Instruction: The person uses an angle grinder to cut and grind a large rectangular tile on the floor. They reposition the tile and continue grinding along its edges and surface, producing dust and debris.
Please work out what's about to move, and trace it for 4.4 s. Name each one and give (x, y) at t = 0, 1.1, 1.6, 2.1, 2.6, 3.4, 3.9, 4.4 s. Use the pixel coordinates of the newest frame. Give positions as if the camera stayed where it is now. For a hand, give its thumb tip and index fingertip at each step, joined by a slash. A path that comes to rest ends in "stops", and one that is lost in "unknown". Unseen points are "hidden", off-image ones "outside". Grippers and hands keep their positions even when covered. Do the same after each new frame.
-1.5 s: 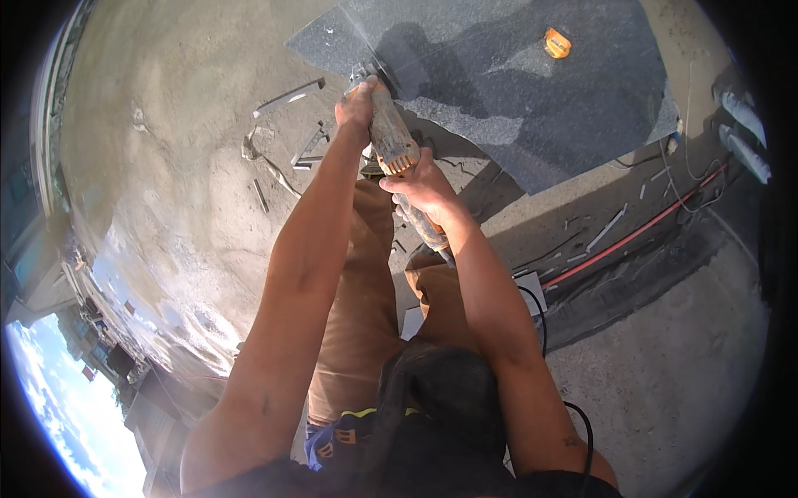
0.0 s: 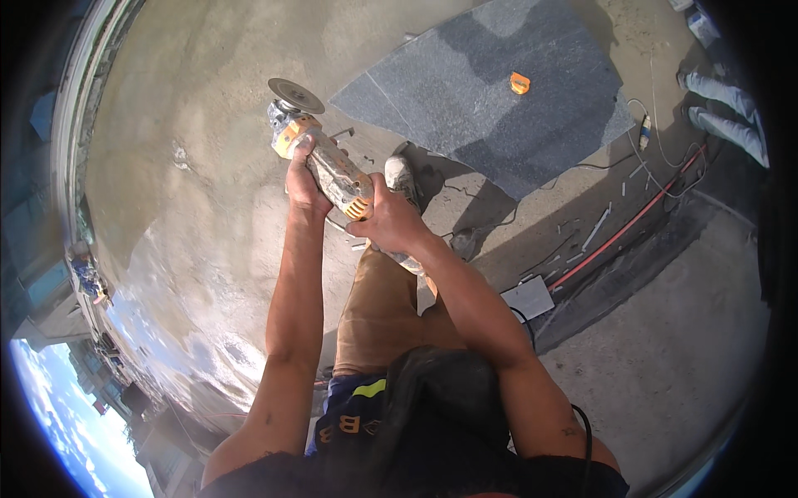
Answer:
orange and grey corded angle grinder: (337, 181) (156, 135) (145, 92) (132, 110) (148, 68) hidden hidden outside
left hand: (306, 137)/(322, 134) (84, 115)/(133, 55) unknown

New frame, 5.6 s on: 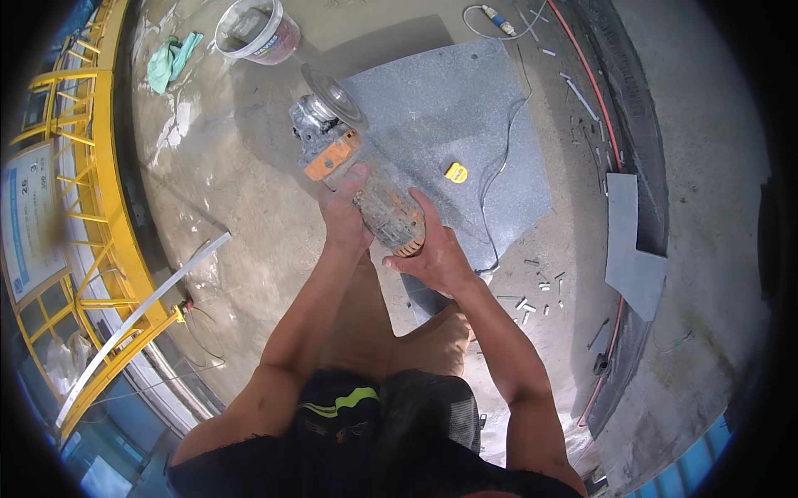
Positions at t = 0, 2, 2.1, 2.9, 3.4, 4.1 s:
orange and grey corded angle grinder: (378, 203) (388, 105) (388, 105) (389, 101) stops
left hand: (355, 167)/(361, 153) (379, 59)/(385, 71) (379, 59)/(384, 71) (380, 55)/(386, 66) stops
right hand: (384, 263)/(411, 190) (373, 121)/(396, 114) (373, 121)/(396, 114) (372, 117)/(394, 110) stops

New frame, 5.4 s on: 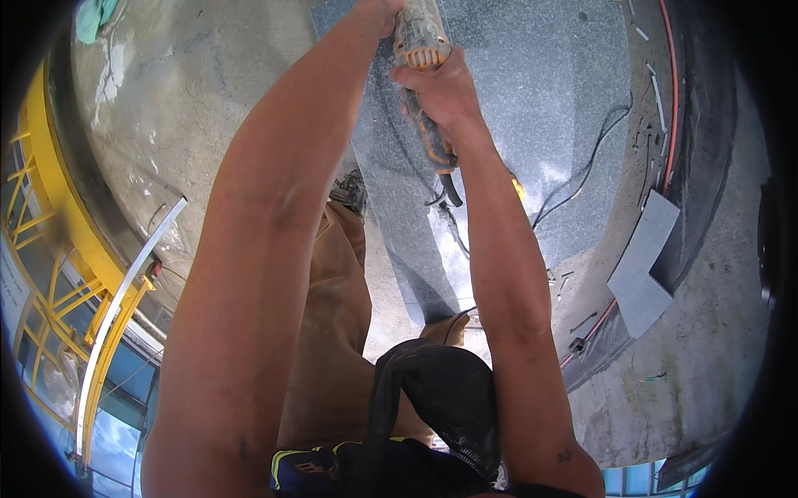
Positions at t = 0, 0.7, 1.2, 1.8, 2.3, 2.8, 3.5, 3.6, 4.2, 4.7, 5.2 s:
orange and grey corded angle grinder: (420, 40) (422, 40) (424, 50) (421, 37) (424, 61) (424, 47) (425, 66) (425, 67) (423, 45) (424, 62) (426, 74)
left hand: outside outside outside outside outside outside outside outside outside outside outside/(419, 2)
right hand: (389, 71)/(430, 60) (393, 71)/(431, 61) (393, 81)/(434, 71) (393, 69)/(431, 61) (395, 88)/(432, 78) (396, 77)/(434, 70) (397, 98)/(436, 87) (398, 100)/(436, 89) (395, 80)/(434, 70) (398, 94)/(436, 85) (399, 108)/(437, 97)

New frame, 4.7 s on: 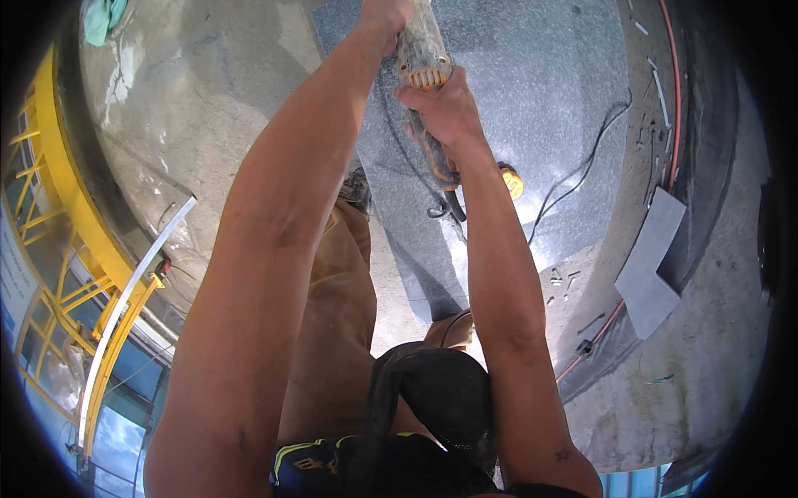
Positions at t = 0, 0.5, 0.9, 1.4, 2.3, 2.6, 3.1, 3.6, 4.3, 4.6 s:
orange and grey corded angle grinder: (423, 60) (425, 72) (422, 54) (422, 54) (425, 74) (425, 76) (422, 53) (425, 71) (428, 87) (426, 71)
left hand: outside outside/(417, 3) outside outside outside outside/(419, 3) outside outside (416, 5)/(424, 14) outside
right hand: (396, 91)/(434, 82) (397, 104)/(436, 93) (395, 86)/(433, 77) (396, 85)/(435, 77) (399, 110)/(437, 99) (400, 112)/(438, 100) (396, 86)/(436, 77) (399, 105)/(439, 92) (402, 121)/(439, 110) (400, 105)/(437, 93)

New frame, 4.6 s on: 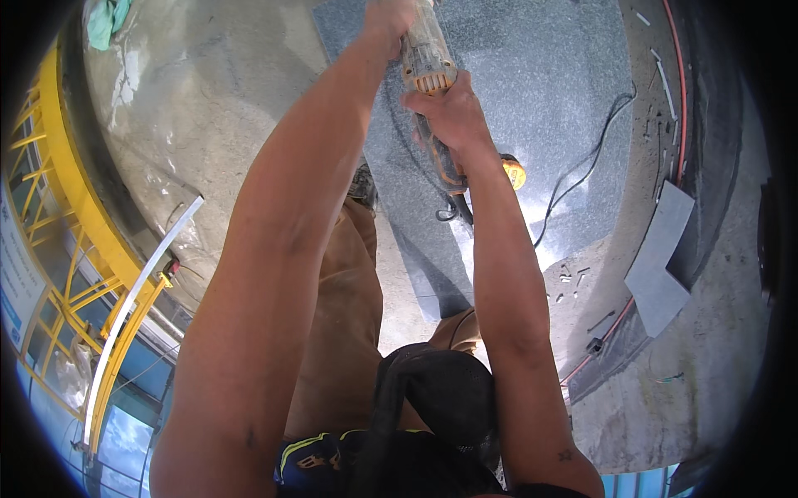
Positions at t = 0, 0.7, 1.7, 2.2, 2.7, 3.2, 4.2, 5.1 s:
orange and grey corded angle grinder: (428, 65) (427, 66) (429, 79) (428, 56) (430, 74) (434, 84) (430, 63) (437, 94)
left hand: outside outside (415, 1)/(423, 7) outside outside/(421, 5) (421, 4)/(427, 12) outside/(425, 2) (423, 11)/(428, 20)
right hand: (402, 98)/(439, 86) (401, 100)/(442, 88) (404, 115)/(442, 104) (402, 89)/(441, 80) (404, 108)/(444, 98) (409, 121)/(445, 110) (405, 95)/(441, 87) (413, 131)/(449, 118)

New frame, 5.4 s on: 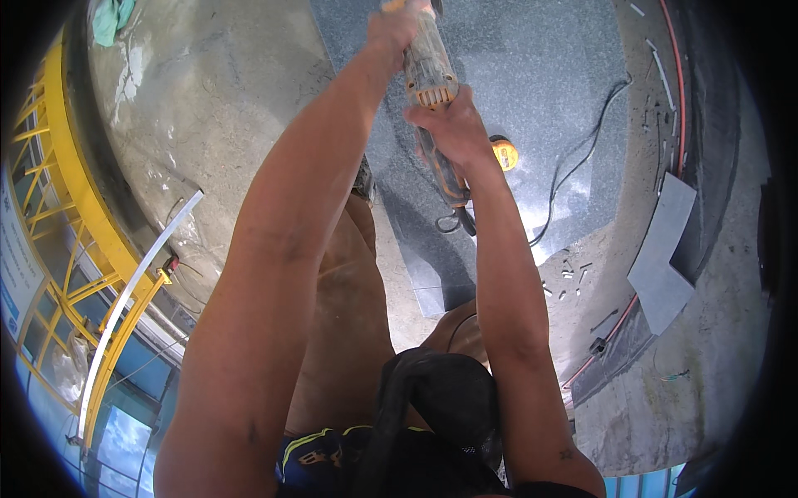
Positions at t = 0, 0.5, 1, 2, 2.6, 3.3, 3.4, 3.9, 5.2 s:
orange and grey corded angle grinder: (429, 77) (424, 56) (429, 67) (427, 63) (429, 76) (433, 93) (431, 90) (425, 58) (433, 89)
left hand: (414, 1)/(422, 13) outside outside/(422, 1) outside outside/(422, 12) (417, 14)/(427, 25) (415, 12)/(424, 23) outside/(422, 4) (414, 9)/(426, 18)
right hand: (405, 109)/(440, 100) (399, 84)/(435, 76) (401, 95)/(435, 83) (401, 90)/(436, 81) (405, 109)/(442, 98) (409, 129)/(444, 118) (408, 125)/(442, 114) (401, 90)/(437, 81) (411, 123)/(446, 113)

